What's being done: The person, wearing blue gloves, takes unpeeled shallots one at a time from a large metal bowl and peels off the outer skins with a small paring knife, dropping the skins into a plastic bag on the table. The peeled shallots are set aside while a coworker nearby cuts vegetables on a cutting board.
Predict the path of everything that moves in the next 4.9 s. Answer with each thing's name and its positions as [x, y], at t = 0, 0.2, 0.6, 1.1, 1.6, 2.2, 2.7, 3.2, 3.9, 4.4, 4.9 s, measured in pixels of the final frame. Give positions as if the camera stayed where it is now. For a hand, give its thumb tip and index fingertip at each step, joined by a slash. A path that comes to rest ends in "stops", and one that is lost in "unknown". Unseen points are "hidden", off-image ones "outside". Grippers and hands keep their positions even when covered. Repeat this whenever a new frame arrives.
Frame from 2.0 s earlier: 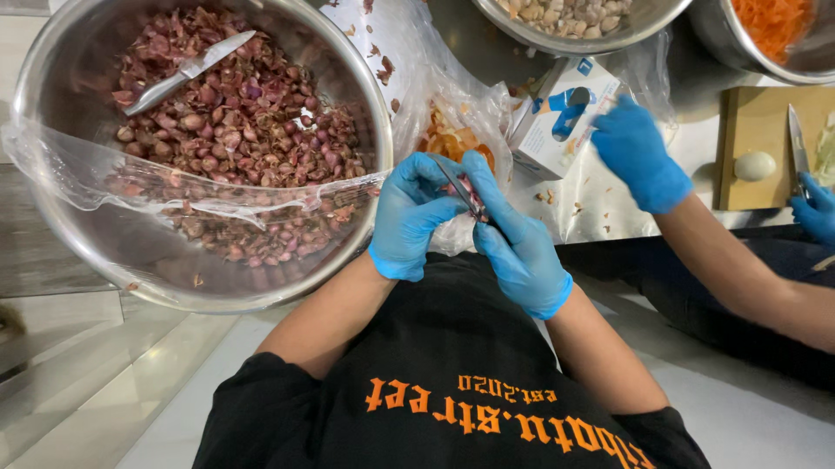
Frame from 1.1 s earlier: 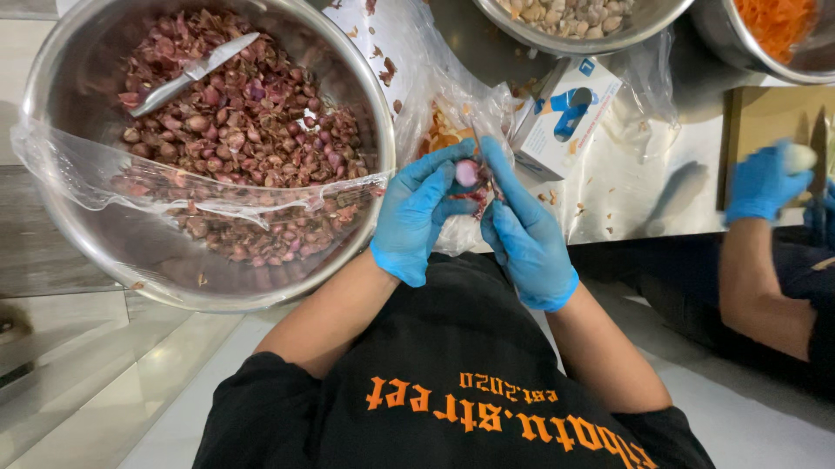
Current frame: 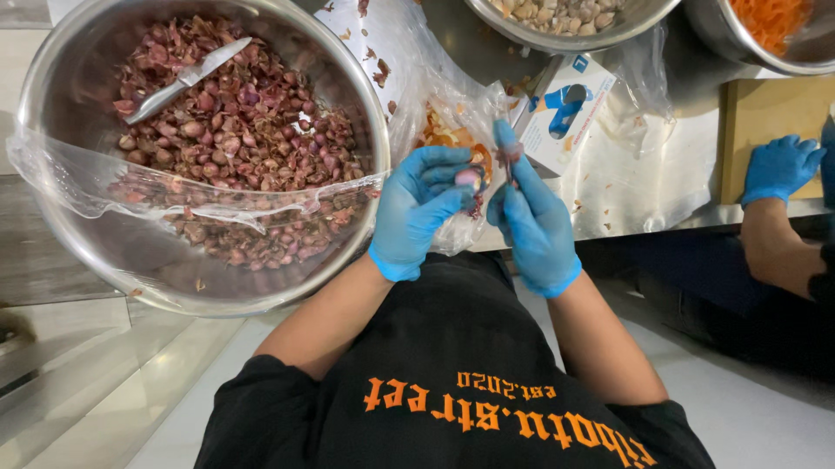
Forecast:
red-handled paring knife: [510, 189] [489, 211] [487, 205] [499, 203] [488, 210] [496, 208] [513, 191] [480, 211] [481, 207] [489, 204] [494, 206]
small purple shallot: [467, 180] [470, 184] [470, 179] [465, 173] [466, 178] [463, 170] [453, 168] [459, 183] stops
left hand: [466, 195]/[462, 160] [462, 198]/[460, 174] [461, 190]/[463, 165] [463, 185]/[464, 155] [459, 196]/[459, 172] [458, 178]/[465, 153] [448, 177]/[450, 157] [455, 199]/[446, 173] [459, 192]/[454, 163] [460, 192]/[453, 172] [453, 188]/[457, 165]
right hand: [506, 197]/[506, 146] [496, 218]/[493, 157] [489, 219]/[482, 166] [497, 194]/[483, 168] [485, 220]/[477, 166] [499, 199]/[481, 195] [510, 188]/[500, 154] [482, 225]/[472, 161] [483, 223]/[480, 155] [488, 219]/[482, 154] [492, 196]/[476, 155]

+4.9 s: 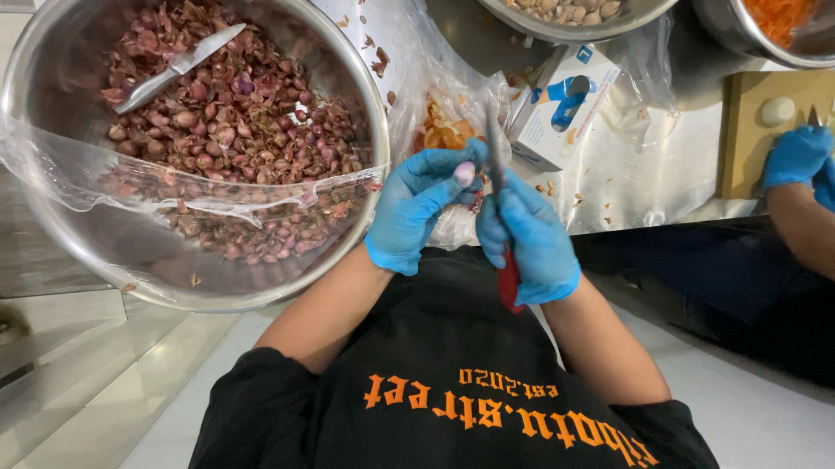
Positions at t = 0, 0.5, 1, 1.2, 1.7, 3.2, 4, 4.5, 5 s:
red-handled paring knife: [500, 202] [479, 191] [475, 206] [468, 207] [477, 214] [475, 213] [478, 204] [494, 212] [477, 211]
small purple shallot: [465, 173] [405, 86] hidden hidden hidden hidden hidden hidden hidden
small purple shallot: hidden hidden hidden hidden hidden [460, 193] [464, 186] [458, 173] [457, 174]
left hand: [457, 183]/[461, 159] [393, 68]/[398, 61] [315, 178]/[296, 167] [310, 199]/[300, 185] [304, 210]/[302, 195] [453, 197]/[455, 185] [456, 194]/[456, 173] [455, 182]/[461, 154] [449, 181]/[458, 158]
right hand: [498, 192]/[481, 149] [480, 204]/[474, 168] [477, 220]/[468, 201] [473, 221]/[465, 203] [478, 230]/[469, 206] [481, 226]/[475, 164] [480, 221]/[480, 175] [501, 200]/[482, 167] [479, 223]/[476, 161]

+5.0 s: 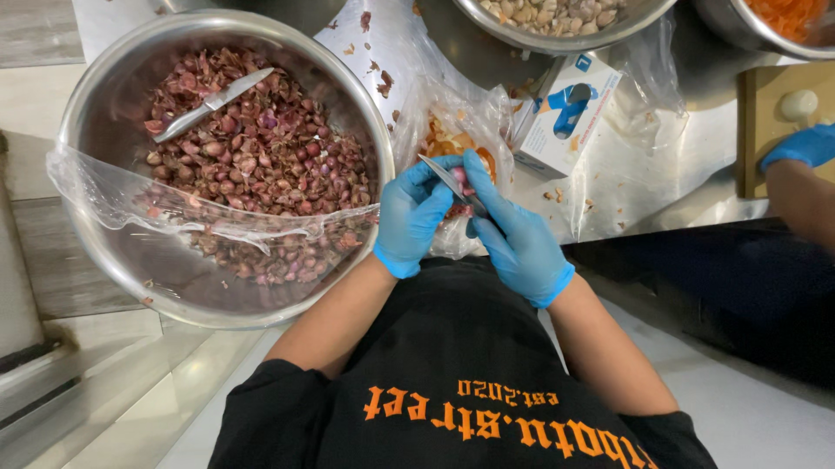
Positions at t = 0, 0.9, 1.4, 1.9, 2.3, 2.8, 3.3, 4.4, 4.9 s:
red-handled paring knife: [479, 211] [474, 196] [477, 210] [482, 218] [505, 219] [488, 208] [513, 214] stops
small purple shallot: [459, 177] [455, 182] [459, 188] [464, 192] [470, 193] stops
left hand: [452, 184]/[460, 162] [459, 196]/[462, 173] [457, 202]/[452, 183] [462, 206]/[455, 187] [468, 203]/[466, 181] [467, 205]/[462, 187] [469, 201]/[472, 174] [470, 207]/[477, 181] [472, 201]/[471, 145]
right hand: [482, 224]/[475, 162] [480, 218]/[471, 162] [482, 226]/[472, 169] [487, 233]/[480, 172] [499, 220]/[491, 168] [488, 227]/[480, 172] [516, 213]/[502, 173] [510, 224]/[494, 186] [513, 215]/[501, 177]

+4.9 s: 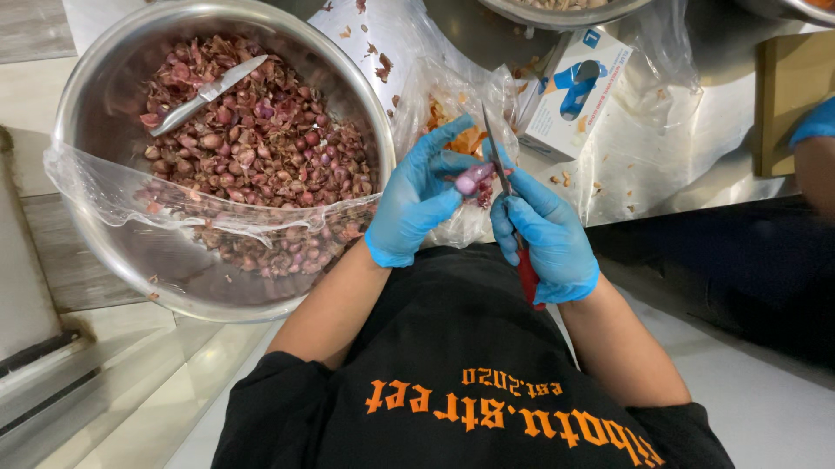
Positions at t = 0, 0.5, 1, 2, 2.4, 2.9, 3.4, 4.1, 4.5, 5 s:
red-handled paring knife: [510, 205] [517, 186] [488, 194] [508, 197] [496, 195] [511, 198] [498, 199] [504, 187] [513, 196] [531, 190]
small purple shallot: [467, 184] [467, 171] [472, 169] [473, 168] [477, 168] [470, 165] [482, 169] [488, 185] [488, 173] [479, 183]
left hand: [468, 190]/[466, 127] [459, 179]/[461, 157] [465, 180]/[458, 164] [469, 173]/[470, 159] [470, 177]/[474, 159] [464, 172]/[472, 151] [469, 169]/[477, 153] [485, 188]/[494, 170] [473, 175]/[480, 151] [476, 196]/[476, 167]
right hand: [513, 203]/[500, 161] [514, 190]/[519, 136] [494, 216]/[489, 149] [511, 204]/[512, 139] [504, 212]/[491, 149] [515, 194]/[496, 155] [502, 219]/[508, 138] [501, 202]/[496, 157] [521, 198]/[503, 163] [530, 193]/[522, 153]

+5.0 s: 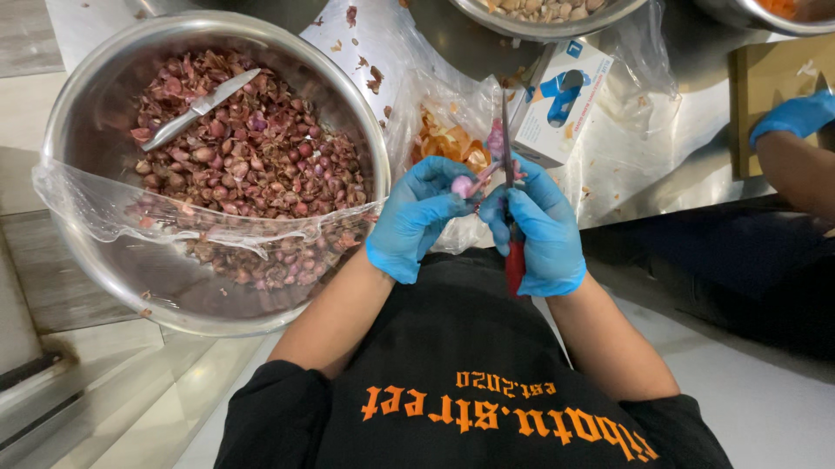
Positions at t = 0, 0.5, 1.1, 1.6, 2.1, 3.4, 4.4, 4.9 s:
red-handled paring knife: [510, 193] [488, 221] [521, 207] [496, 204] [506, 208] [516, 197] [525, 179] [529, 172]
small purple shallot: [462, 188] [461, 187] [460, 192] [466, 225] hidden hidden hidden hidden
left hand: [460, 200]/[459, 172] [460, 202]/[458, 178] [455, 187]/[455, 186] [469, 234]/[467, 216] outside [437, 176]/[444, 153] [338, 109]/[323, 91] [340, 93]/[340, 100]
right hand: [509, 195]/[501, 159] [494, 238]/[481, 166] [490, 214]/[488, 174] [483, 210]/[482, 206] [490, 211]/[477, 207] [520, 208]/[499, 162] [518, 213]/[502, 162] [535, 191]/[523, 145]

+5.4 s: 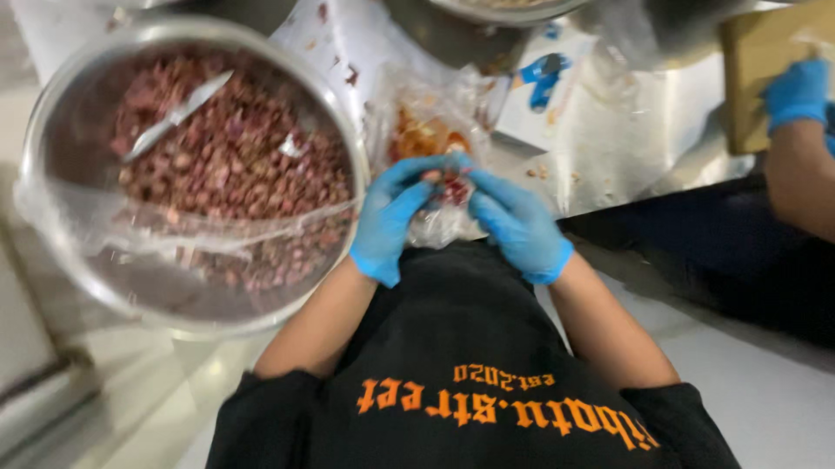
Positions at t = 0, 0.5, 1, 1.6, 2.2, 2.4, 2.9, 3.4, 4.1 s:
red-handled paring knife: [453, 197] [477, 174] [466, 204] [400, 203] [316, 244] [303, 280] [282, 339] [458, 155] [441, 193]
small reddish shallot: [432, 177] [447, 176] [449, 186] hidden hidden hidden [428, 193] [400, 162] [427, 177]
left hand: [428, 185]/[434, 163] [439, 187]/[439, 165] [442, 198]/[440, 177] [430, 203]/[430, 185] [436, 187]/[434, 176] [433, 186]/[430, 177] [421, 201]/[419, 191] [405, 181]/[394, 157] [424, 190]/[418, 169]
right hand: [479, 204]/[465, 167] [486, 192]/[476, 143] [474, 219]/[457, 161] [448, 249]/[410, 170] [487, 196]/[456, 115] unknown

